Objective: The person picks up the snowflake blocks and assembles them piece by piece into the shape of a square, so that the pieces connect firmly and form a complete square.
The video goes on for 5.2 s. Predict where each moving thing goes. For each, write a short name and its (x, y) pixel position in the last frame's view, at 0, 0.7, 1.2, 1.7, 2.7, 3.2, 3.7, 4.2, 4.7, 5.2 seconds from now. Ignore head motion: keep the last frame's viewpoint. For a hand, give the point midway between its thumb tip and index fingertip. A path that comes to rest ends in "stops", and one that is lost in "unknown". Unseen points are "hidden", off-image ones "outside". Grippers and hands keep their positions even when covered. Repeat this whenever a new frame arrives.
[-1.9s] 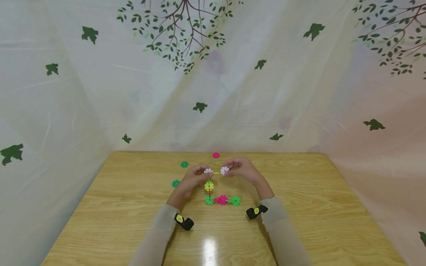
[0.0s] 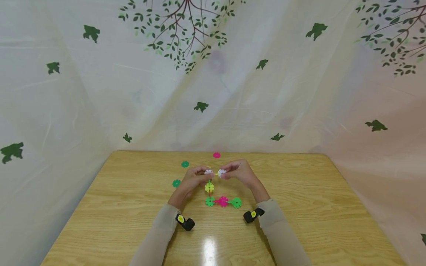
multicolored snowflake block assembly: (209, 188) (210, 189) (209, 189) (203, 187) (199, 190) (198, 190) (199, 189) (202, 187) stops
white snowflake block: (222, 174) (222, 174) (220, 174) (215, 174) (211, 177) (210, 176) (212, 175) (213, 172) stops
yellow snowflake block: hidden (208, 169) (208, 169) (208, 169) (208, 169) (213, 171) (222, 174) (228, 175) (224, 171) (222, 172)
left hand: (213, 174) (215, 175) (213, 174) (208, 173) (205, 176) (204, 175) (207, 174) (208, 172) stops
right hand: (222, 172) (223, 173) (221, 173) (218, 169) (209, 168) (214, 171) (221, 174) (228, 173) (226, 170) (224, 171)

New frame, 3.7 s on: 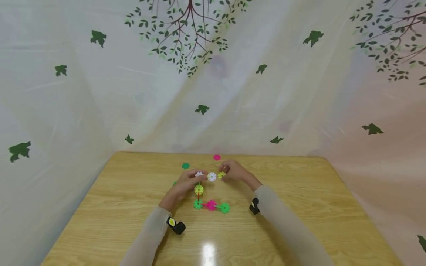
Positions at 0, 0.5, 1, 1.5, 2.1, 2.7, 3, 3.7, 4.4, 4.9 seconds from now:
multicolored snowflake block assembly: (199, 190) (202, 188) (205, 189) (205, 189) (205, 190) (206, 193) (208, 193) (208, 194) (205, 192) (205, 192)
right hand: (221, 176) (227, 175) (226, 172) (224, 172) (225, 175) (225, 178) (225, 178) (227, 179) (223, 178) (223, 162)

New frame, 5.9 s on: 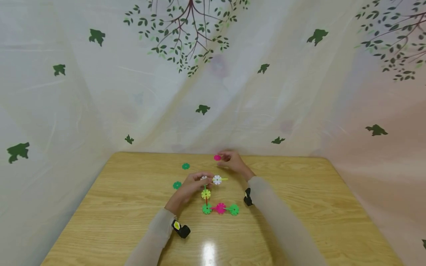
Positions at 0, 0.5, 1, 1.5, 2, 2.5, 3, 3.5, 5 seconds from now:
pink snowflake block: (218, 157) (217, 159) (220, 162) (222, 165) (226, 168) (228, 171) (231, 175) (230, 177) (228, 179)
right hand: (219, 159) (217, 161) (219, 162) (221, 166) (225, 167) (228, 170) (230, 173) (230, 175) (228, 176)

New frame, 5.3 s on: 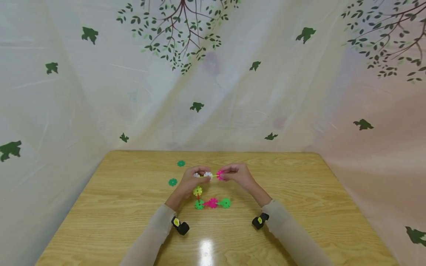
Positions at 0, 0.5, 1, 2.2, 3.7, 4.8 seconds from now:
multicolored snowflake block assembly: (198, 191) (192, 194) (181, 199) (177, 201) (180, 201) (193, 207)
white snowflake block: (208, 176) (203, 179) (194, 184) (190, 187) (188, 185) (189, 189)
yellow snowflake block: (215, 176) (210, 179) (201, 184) (197, 188) hidden (191, 183)
pink snowflake block: (220, 175) (216, 179) (206, 184) (203, 188) (198, 178) (195, 177)
light green snowflake block: hidden hidden hidden (193, 176) (212, 175) (214, 173)
left hand: (211, 175) (206, 178) (197, 182) (194, 186) (195, 177) (194, 177)
right hand: (221, 173) (216, 177) (211, 173) (194, 178) (213, 174) (215, 172)

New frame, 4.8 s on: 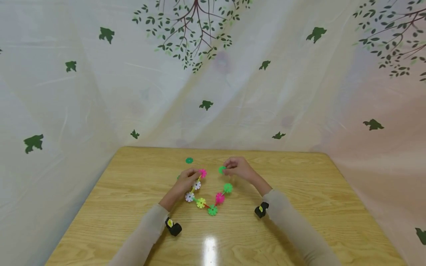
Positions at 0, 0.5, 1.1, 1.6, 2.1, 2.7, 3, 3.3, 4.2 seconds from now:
multicolored snowflake block assembly: (201, 203) (212, 204) (220, 204) (221, 206) (221, 207) (221, 208) (222, 212) stops
white snowflake block: (197, 185) (201, 189) (206, 191) (206, 194) (207, 194) (207, 195) (208, 198) (207, 200) (207, 202)
yellow snowflake block: (200, 180) (203, 182) (206, 184) (206, 186) (207, 187) (207, 189) (208, 191) (207, 193) (207, 195)
pink snowflake block: (203, 174) (204, 176) (206, 178) (206, 180) (206, 180) (207, 182) (207, 184) (206, 186) (207, 189)
light green snowflake block: (222, 170) (217, 173) (214, 176) (213, 179) (213, 180) (213, 181) (213, 183) (214, 186) (214, 188)
left hand: (202, 174) (203, 175) (204, 177) (204, 180) (205, 180) (205, 181) (206, 184) (205, 186) (205, 188)
right hand: (223, 170) (219, 173) (216, 177) (213, 180) (214, 180) (214, 182) (214, 185) (213, 178) (185, 173)

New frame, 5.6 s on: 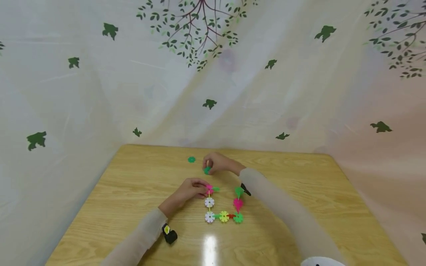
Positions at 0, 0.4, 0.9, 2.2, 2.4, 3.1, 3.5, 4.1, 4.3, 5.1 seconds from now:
multicolored snowflake block assembly: (224, 216) (223, 214) (222, 209) (220, 203) (221, 203) (224, 205) (222, 205) (217, 206) (216, 206) (214, 208)
white snowflake block: (210, 202) (209, 201) (208, 196) (207, 189) (207, 190) (210, 192) (208, 192) (203, 192) (202, 193) (200, 194)
yellow snowflake block: (210, 195) (208, 193) (208, 188) (207, 182) (207, 182) (209, 186) (207, 185) (202, 185) stops
pink snowflake block: (210, 189) (209, 187) (208, 183) (207, 175) (207, 175) (209, 177) (207, 176) (203, 177) stops
light green snowflake block: (216, 190) (215, 187) (214, 182) (214, 175) (214, 175) (215, 177) (213, 177) (209, 177) (209, 178) (207, 180)
teal green snowflake block: (208, 170) (216, 173) (220, 175) (221, 176) (220, 176) (220, 178) (218, 177) (215, 178) (215, 178) (213, 181)
left hand: (209, 188) (208, 186) (208, 182) (211, 174) (211, 174) (213, 177) (211, 176) (206, 177) (206, 177) (203, 178)
right hand: (207, 171) (217, 172) (221, 173) (221, 175) (221, 174) (221, 175) (219, 176) (214, 164) (210, 157) (196, 158)

